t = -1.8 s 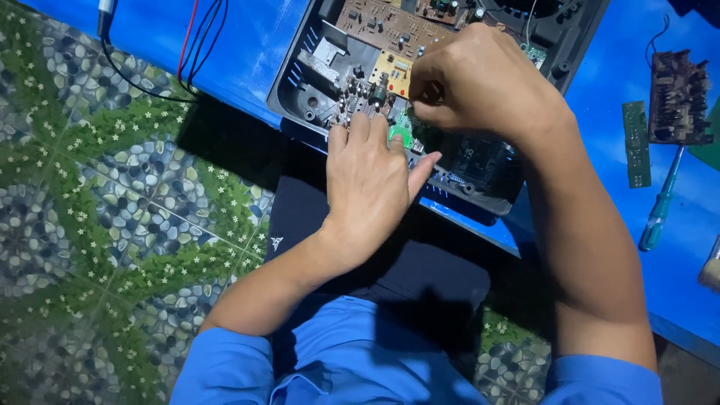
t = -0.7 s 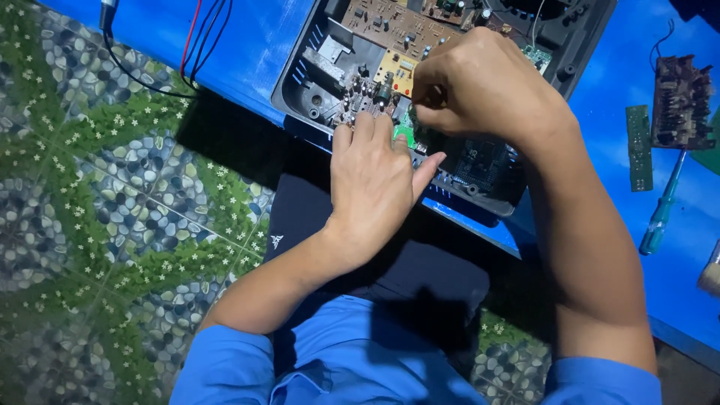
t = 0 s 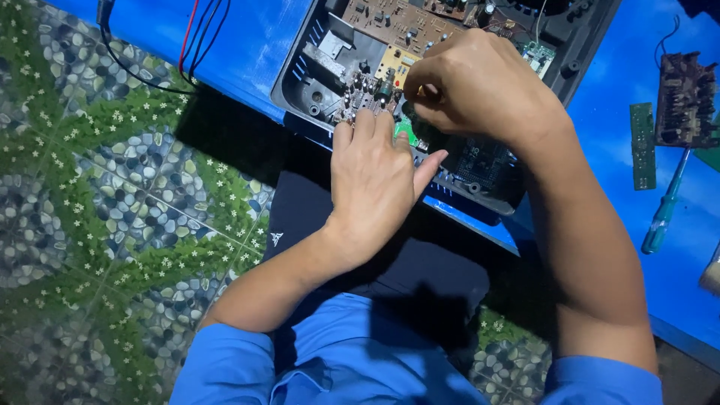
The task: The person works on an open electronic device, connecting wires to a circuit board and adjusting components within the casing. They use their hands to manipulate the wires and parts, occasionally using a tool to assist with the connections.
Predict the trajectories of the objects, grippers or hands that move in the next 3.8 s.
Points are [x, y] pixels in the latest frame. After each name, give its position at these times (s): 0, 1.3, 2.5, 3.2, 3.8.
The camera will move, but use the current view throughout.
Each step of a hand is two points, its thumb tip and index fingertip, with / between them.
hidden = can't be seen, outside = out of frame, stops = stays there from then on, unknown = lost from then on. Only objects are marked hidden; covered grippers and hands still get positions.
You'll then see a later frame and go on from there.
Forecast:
left hand: [441, 150]/[394, 145] [441, 152]/[395, 147] [418, 151]/[400, 145] stops
right hand: [430, 95]/[423, 94] [441, 98]/[435, 96] [434, 111]/[428, 101] [423, 115]/[423, 108] [428, 111]/[423, 102]

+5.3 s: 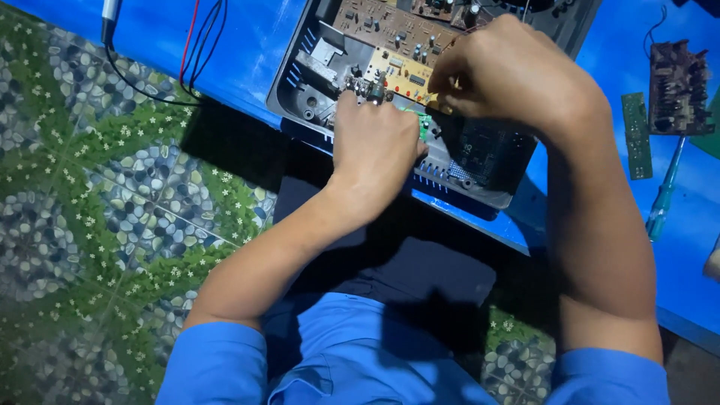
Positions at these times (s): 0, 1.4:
right hand: [461, 93]/[442, 77] [436, 84]/[422, 68]

